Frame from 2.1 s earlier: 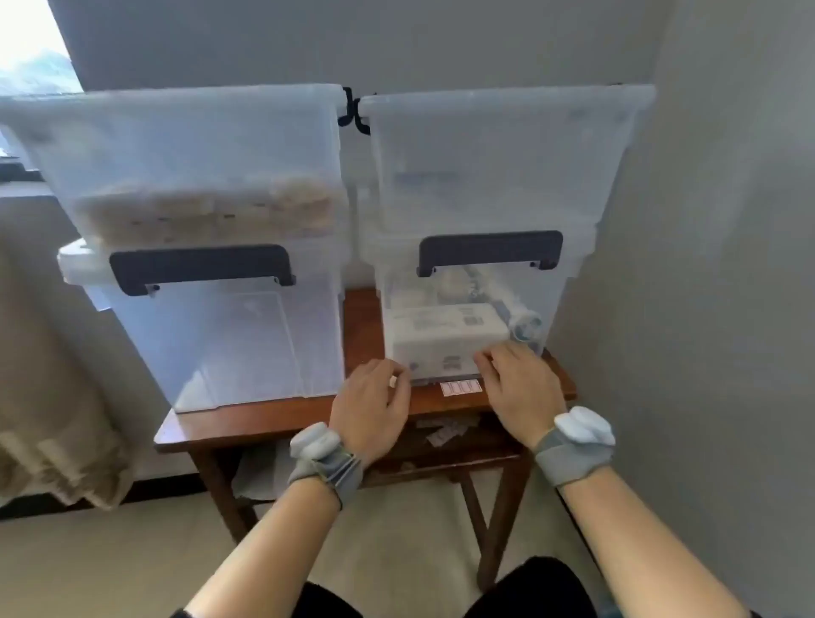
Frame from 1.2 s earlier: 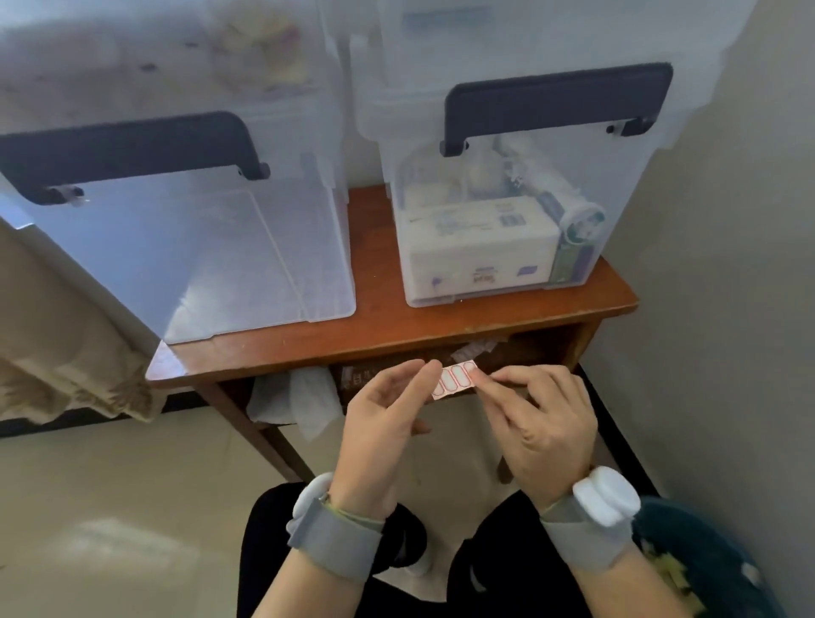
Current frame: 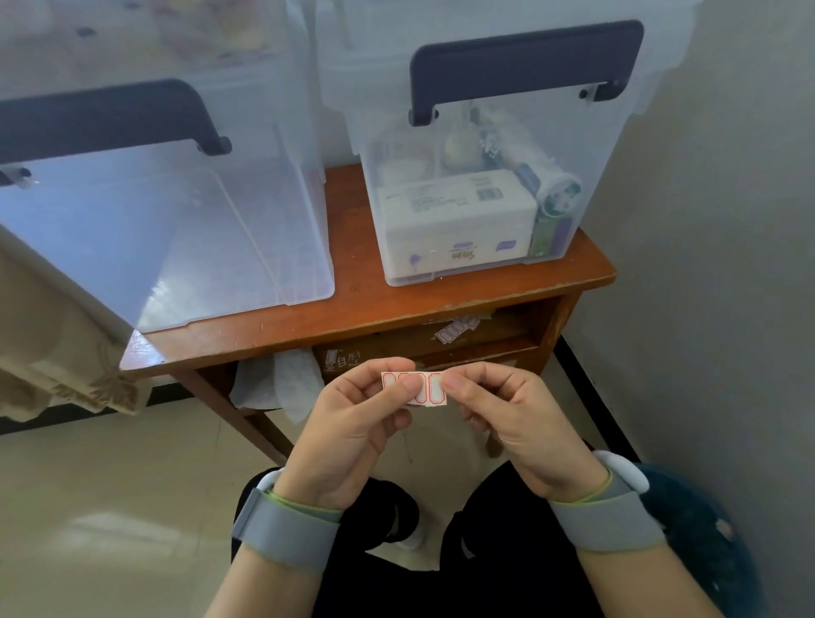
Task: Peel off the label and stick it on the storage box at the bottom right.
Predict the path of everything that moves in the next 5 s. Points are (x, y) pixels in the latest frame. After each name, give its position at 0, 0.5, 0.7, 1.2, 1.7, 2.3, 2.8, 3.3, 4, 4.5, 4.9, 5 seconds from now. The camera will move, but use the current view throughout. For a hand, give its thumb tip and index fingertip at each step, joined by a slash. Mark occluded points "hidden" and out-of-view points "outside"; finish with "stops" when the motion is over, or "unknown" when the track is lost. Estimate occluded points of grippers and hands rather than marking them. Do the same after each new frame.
yellow label backing strip: (415, 389) (410, 391) (411, 394) (407, 395) (407, 398) (415, 372) (425, 256) hidden hidden hidden (430, 223) (420, 236)
red-bordered white label: (437, 389) (428, 392) (430, 396) (426, 397) (425, 400) (435, 361) (492, 197) (492, 161) stops
red-bordered white label: (422, 390) (414, 395) (415, 398) (411, 400) (412, 401) (416, 374) hidden hidden hidden hidden hidden hidden
red-bordered white label: (390, 381) (388, 382) (390, 384) (384, 384) (386, 386) (388, 364) hidden hidden hidden hidden hidden hidden
left hand: (422, 386)/(419, 369) (416, 387)/(413, 370) (417, 391)/(414, 372) (413, 389)/(406, 368) (415, 395)/(409, 373) (413, 369)/(407, 348) (411, 241)/(433, 226) (429, 225)/(441, 171) (425, 235)/(456, 170) (440, 246)/(467, 158) (429, 229)/(432, 178) (424, 227)/(417, 187)
right hand: (449, 382)/(433, 384) (439, 385)/(429, 383) (440, 389)/(428, 389) (435, 388)/(427, 384) (436, 392)/(432, 356) (450, 359)/(448, 353) (504, 195)/(507, 190) (503, 162)/(504, 158) (499, 160)/(502, 161) (517, 156)/(520, 155) (520, 171)/(523, 169) (532, 177)/(530, 179)

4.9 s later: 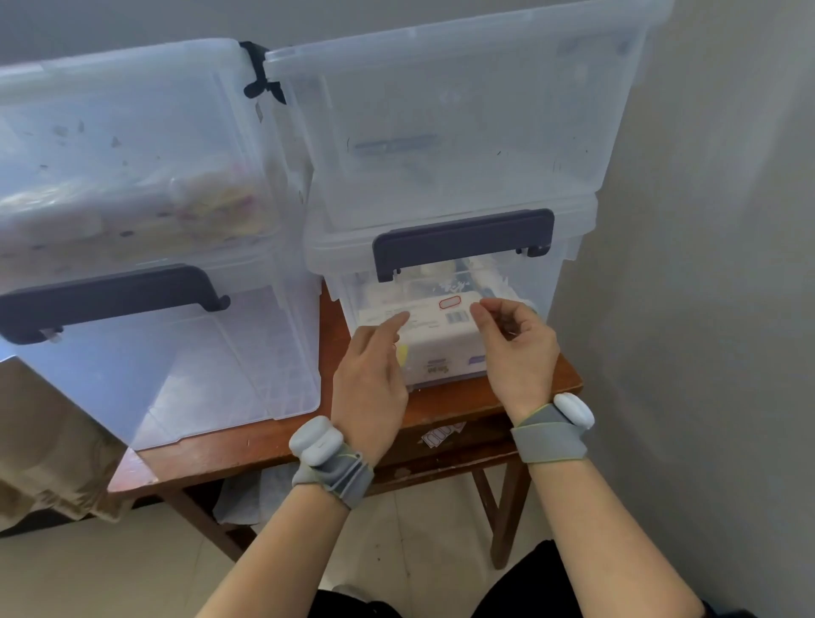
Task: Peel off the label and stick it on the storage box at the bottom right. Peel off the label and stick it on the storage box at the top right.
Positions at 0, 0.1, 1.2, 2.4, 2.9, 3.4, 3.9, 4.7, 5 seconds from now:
yellow label backing strip: (401, 353) (391, 367) (387, 521) (390, 531) (379, 537) (387, 534) (389, 528) (388, 503) (370, 367)
red-bordered white label: hidden hidden (402, 513) (398, 525) (387, 530) (393, 527) (396, 518) (413, 471) (439, 322)
red-bordered white label: hidden (369, 370) (380, 527) (380, 539) (375, 538) (381, 536) (383, 530) (377, 505) hidden
red-bordered white label: hidden hidden (360, 511) (367, 546) hidden hidden hidden hidden hidden
left hand: (401, 356)/(402, 314) (395, 358)/(388, 324) (380, 520)/(384, 501) (393, 527)/(389, 500) (387, 523)/(382, 500) (386, 520)/(385, 501) (391, 514)/(389, 496) (377, 492)/(372, 474) (352, 340)/(363, 323)
right hand: (478, 305)/(482, 301) (488, 311)/(488, 310) (409, 511)/(402, 508) (404, 527)/(392, 527) (400, 526)/(390, 495) (403, 523)/(402, 507) (401, 520)/(396, 479) (426, 475)/(427, 476) (450, 320)/(450, 320)

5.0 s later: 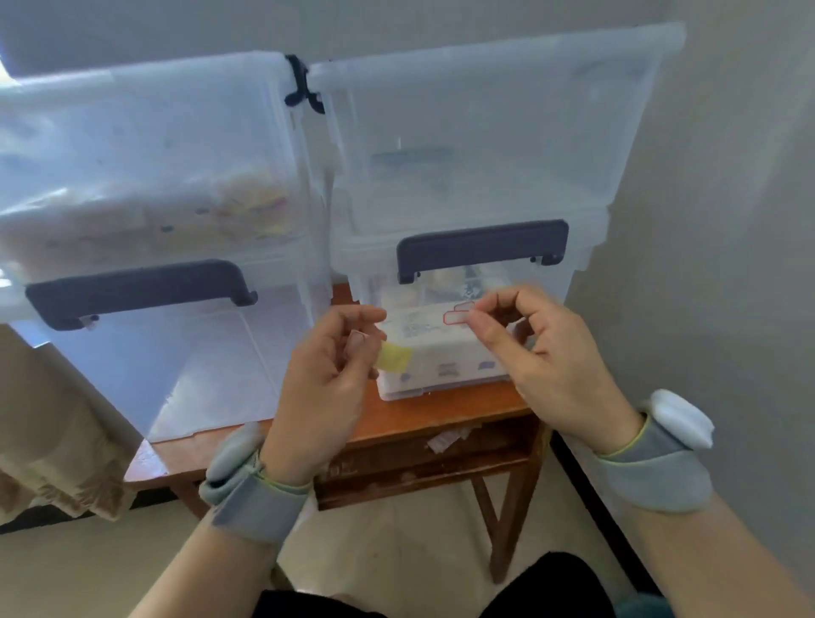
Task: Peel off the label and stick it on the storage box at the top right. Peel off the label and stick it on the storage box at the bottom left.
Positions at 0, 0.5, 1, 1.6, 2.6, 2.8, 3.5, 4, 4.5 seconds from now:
yellow label backing strip: (391, 357) hidden hidden hidden hidden (368, 475) (405, 486) (406, 503) (411, 505)
red-bordered white label: (456, 317) (471, 149) (474, 147) (475, 144) (479, 139) stops
red-bordered white label: hidden hidden hidden hidden hidden hidden (396, 485) (400, 503) (403, 506)
red-bordered white label: hidden hidden hidden hidden hidden hidden (382, 486) (386, 505) (388, 511)
left hand: (375, 330)/(386, 314) (400, 143)/outside (444, 126)/(411, 15) (472, 122)/(408, 21) (365, 300)/(389, 279) (337, 387)/(377, 391) (376, 479)/(399, 470) (392, 501)/(403, 493) (392, 502)/(409, 498)
right hand: (471, 314)/(471, 314) (489, 131)/(488, 141) (493, 127)/(493, 131) (499, 127)/(514, 133) (498, 297)/(479, 307) (455, 425)/(432, 425) (429, 478)/(414, 479) (415, 494)/(404, 485) (412, 493)/(406, 483)

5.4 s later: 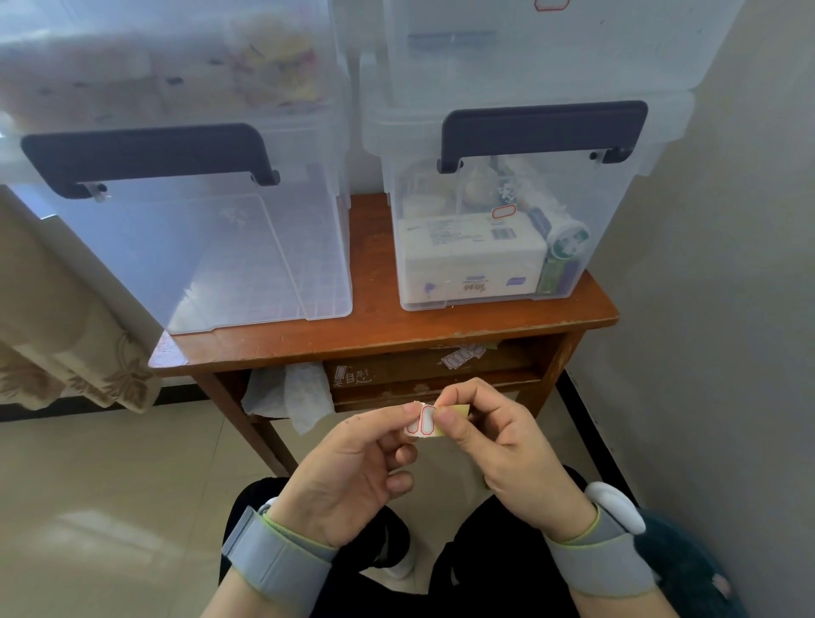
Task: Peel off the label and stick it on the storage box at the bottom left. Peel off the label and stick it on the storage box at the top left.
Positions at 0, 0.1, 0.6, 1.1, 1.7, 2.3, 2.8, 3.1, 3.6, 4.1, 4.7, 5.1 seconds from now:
yellow label backing strip: (436, 419) (435, 420) (432, 421) (418, 422) (429, 420) (325, 377) (226, 326) (225, 314) (230, 309) (234, 311) (280, 370) (326, 399)
red-bordered white label: (427, 419) (427, 420) (426, 421) (420, 421) (427, 424) (346, 315) (233, 248) (220, 239) stops
red-bordered white label: (413, 424) (413, 425) (411, 427) (410, 427) (412, 421) hidden hidden hidden hidden hidden hidden (312, 389)
left hand: (432, 416)/(433, 420) (431, 417)/(432, 421) (427, 417)/(430, 422) (425, 416)/(425, 422) (425, 413)/(428, 420) (310, 367)/(311, 353) (207, 332)/(212, 272) (202, 324)/(192, 249) (202, 311)/(213, 243) (213, 315)/(213, 242) (255, 361)/(248, 349) (299, 394)/(311, 384)
right hand: (437, 409)/(431, 410) (436, 410)/(430, 411) (438, 421)/(435, 411) (436, 424)/(428, 391) (442, 413)/(441, 407) (362, 309)/(360, 308) (246, 236)/(248, 239) (230, 230)/(238, 231) (226, 231)/(238, 227) (218, 228)/(245, 226) (310, 331)/(300, 335) (349, 399)/(343, 398)

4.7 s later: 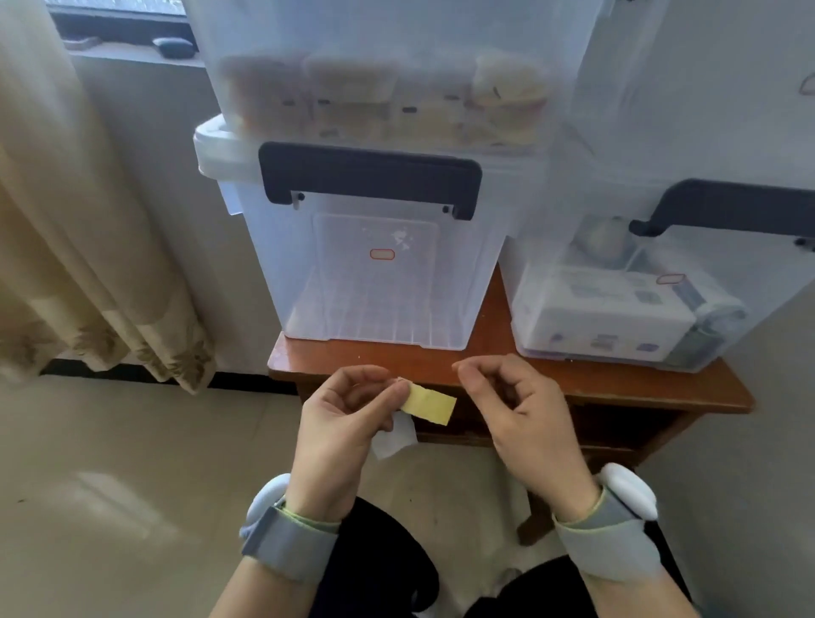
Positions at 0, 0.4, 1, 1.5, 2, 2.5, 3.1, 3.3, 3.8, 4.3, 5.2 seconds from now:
yellow label backing strip: (425, 403) (472, 444) (505, 483) (497, 489) (494, 496) (493, 498) (495, 505) (497, 505) (490, 507) (484, 506) (461, 436)
red-bordered white label: hidden (460, 431) (515, 457) (515, 467) (511, 472) (512, 476) (513, 475) (518, 484) (511, 486) (525, 504) (540, 394)
left hand: (405, 389)/(392, 374) (450, 434)/(453, 423) (495, 474)/(495, 456) (499, 482)/(500, 463) (514, 487)/(493, 451) (517, 495)/(492, 454) (517, 498)/(494, 456) (516, 500)/(493, 458) (505, 497)/(489, 459) (518, 510)/(507, 471) (462, 427)/(456, 393)
right hand: (465, 369)/(454, 371) (496, 449)/(489, 447) (550, 453)/(533, 445) (522, 462)/(509, 465) (514, 473)/(499, 471) (518, 479)/(498, 477) (511, 478)/(507, 484) (525, 486)/(511, 483) (522, 493)/(507, 481) (524, 497)/(512, 468) (558, 397)/(544, 386)

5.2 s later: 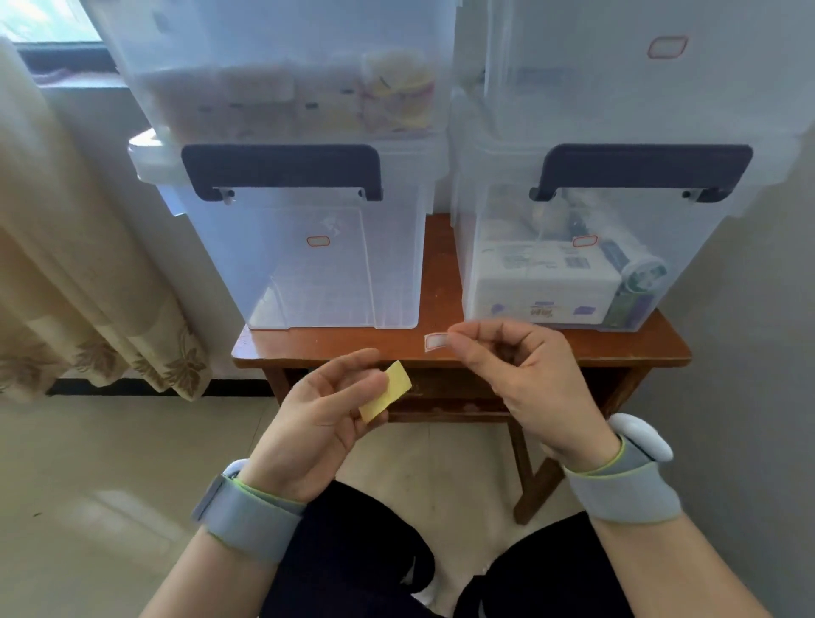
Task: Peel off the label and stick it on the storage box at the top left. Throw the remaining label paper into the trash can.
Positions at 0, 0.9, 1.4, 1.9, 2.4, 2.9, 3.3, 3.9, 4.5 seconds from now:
yellow label backing strip: (386, 391) hidden hidden hidden hidden (299, 225) (460, 375) (624, 433) (765, 601)
red-bordered white label: (436, 342) (288, 24) (294, 26) (294, 22) (296, 25) (297, 23) (297, 23) hidden hidden
left hand: (381, 381)/(385, 355) (268, 144)/(266, 72) (271, 137)/(267, 49) (265, 112)/(279, 37) (270, 118)/(278, 33) (299, 207)/(286, 153) (473, 366)/(456, 353) (630, 425)/(607, 409) (612, 355)/(605, 347)
right hand: (453, 344)/(447, 338) (298, 12)/(304, 23) (304, 10)/(315, 24) (322, 4)/(339, 15) (313, 12)/(348, 15) (427, 185)/(427, 193) (533, 369)/(520, 370) (649, 444)/(641, 448) (775, 617)/outside

